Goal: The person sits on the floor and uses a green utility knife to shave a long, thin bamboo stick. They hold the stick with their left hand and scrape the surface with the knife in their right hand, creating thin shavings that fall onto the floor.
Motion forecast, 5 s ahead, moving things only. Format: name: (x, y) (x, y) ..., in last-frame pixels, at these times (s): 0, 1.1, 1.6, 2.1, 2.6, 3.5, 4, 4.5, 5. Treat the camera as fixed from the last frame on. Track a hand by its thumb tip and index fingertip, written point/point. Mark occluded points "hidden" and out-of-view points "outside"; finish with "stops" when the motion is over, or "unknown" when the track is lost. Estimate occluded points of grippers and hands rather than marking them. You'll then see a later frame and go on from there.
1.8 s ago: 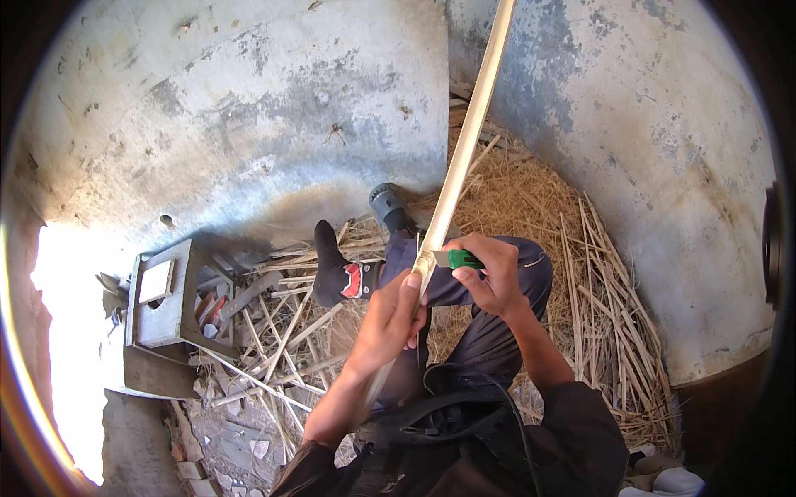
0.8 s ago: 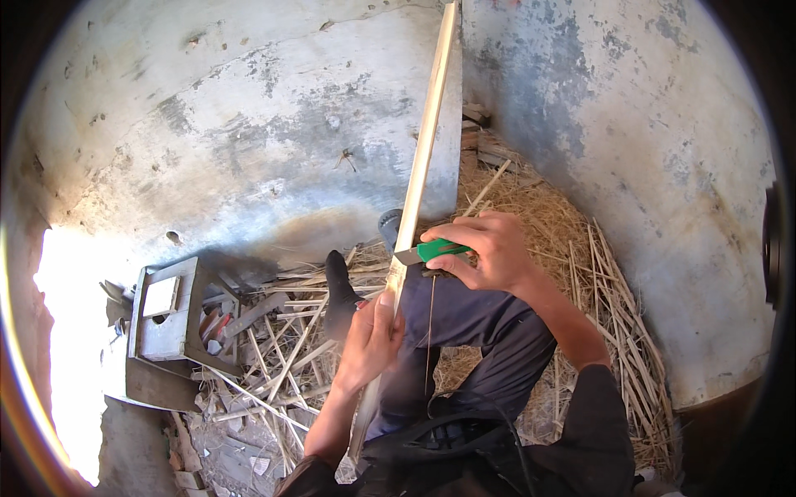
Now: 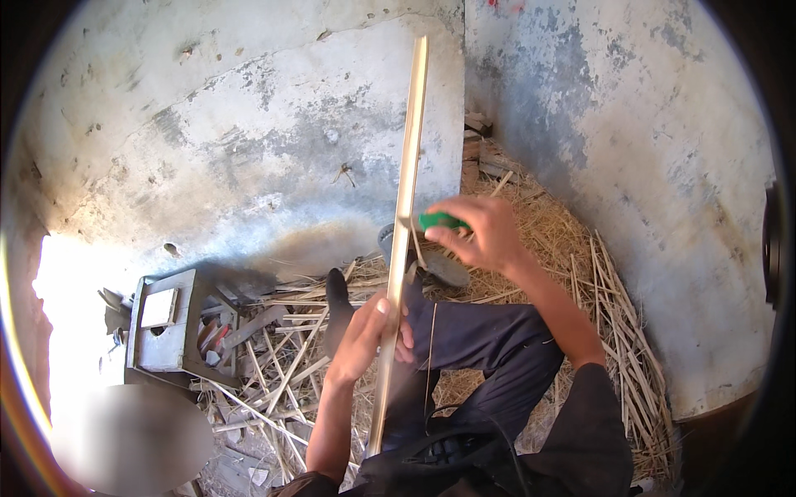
long bamboo stick: (399, 248) (402, 285) (442, 271) (426, 233) (407, 232) (444, 278) (426, 254) (418, 243) (417, 244)
green utility knife: (439, 221) (485, 210) (509, 192) (442, 260) (438, 265) (501, 192) (459, 239) (437, 269) (438, 267)
left hand: (382, 295)/(404, 317) (395, 337)/(391, 348) (409, 349)/(414, 350) (401, 306)/(412, 315) (393, 296)/(406, 317) (407, 356)/(411, 375) (390, 322)/(413, 327) (394, 314)/(409, 309) (396, 316)/(401, 323)
right hand: (427, 234)/(434, 215) (470, 203)/(457, 213) (476, 193)/(469, 197) (434, 270)/(442, 255) (427, 278)/(445, 256) (491, 193)/(491, 200) (446, 253)/(451, 235) (427, 286)/(435, 264) (426, 282)/(434, 262)

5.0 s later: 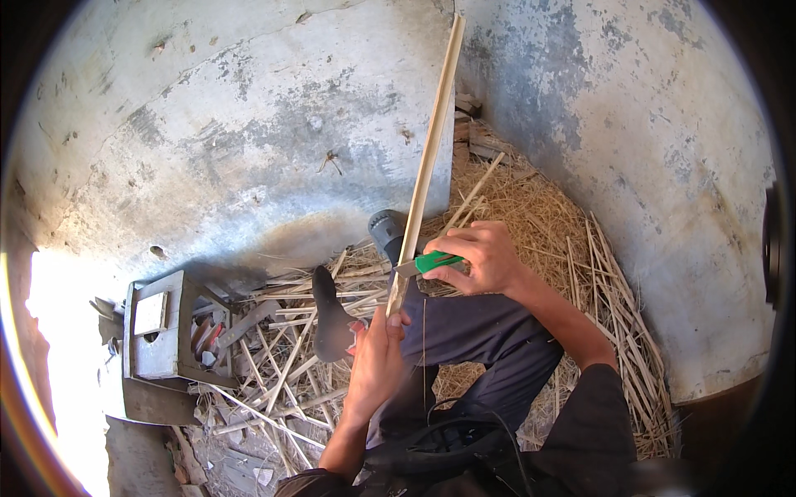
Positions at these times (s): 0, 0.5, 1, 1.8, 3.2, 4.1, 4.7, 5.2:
long bamboo stick: (412, 236) (411, 252) (416, 250) (417, 259) (422, 295) (423, 289) (417, 293) (398, 294)
green utility knife: (435, 261) (450, 237) (440, 255) (455, 224) (495, 172) (490, 188) (467, 211) (464, 209)
left hand: (393, 316)/(398, 322) (393, 331)/(397, 334) (396, 327)/(400, 328) (398, 335)/(400, 334) (385, 374)/(392, 382) (385, 372)/(385, 389) (414, 312)/(418, 300) (394, 305)/(397, 317)
right hand: (423, 278)/(431, 255) (438, 250)/(446, 230) (431, 271)/(438, 247) (439, 241)/(449, 224) (482, 174)/(485, 176) (471, 194)/(464, 197) (444, 228)/(445, 224) (451, 218)/(457, 204)

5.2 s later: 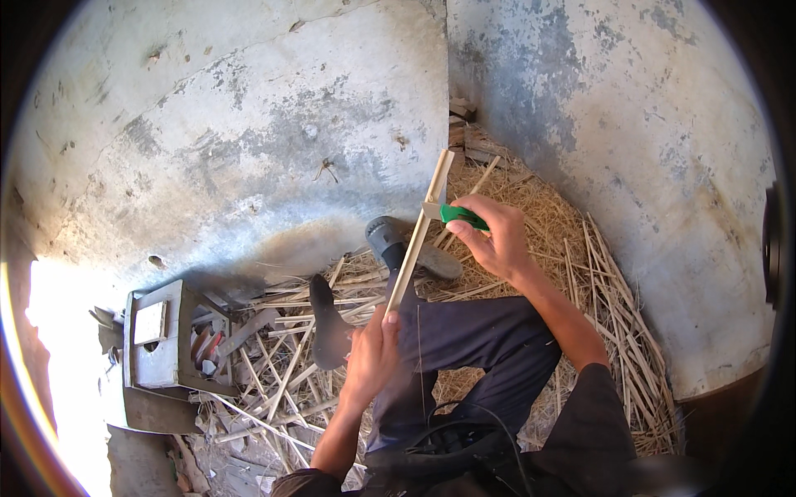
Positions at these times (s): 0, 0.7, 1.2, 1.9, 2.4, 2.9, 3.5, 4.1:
long bamboo stick: (396, 301) (404, 306) (398, 344) (402, 325) (406, 323) (387, 316) (387, 305) (386, 296)
green utility knife: (459, 215) (459, 212) (561, 145) (470, 188) (475, 193) (446, 240) (432, 266) (429, 274)
left hand: (391, 312)/(395, 323) (395, 333)/(402, 342) (395, 363)/(399, 383) (393, 341)/(398, 370) (398, 339)/(404, 365) (387, 332)/(392, 351) (389, 320)/(392, 338) (393, 315)/(387, 328)
right hand: (446, 224)/(452, 210) (449, 221)/(461, 203) (545, 144)/(542, 140) (443, 206)/(429, 200) (457, 199)/(443, 203) (436, 256)/(441, 235) (422, 286)/(432, 264) (420, 290)/(434, 271)

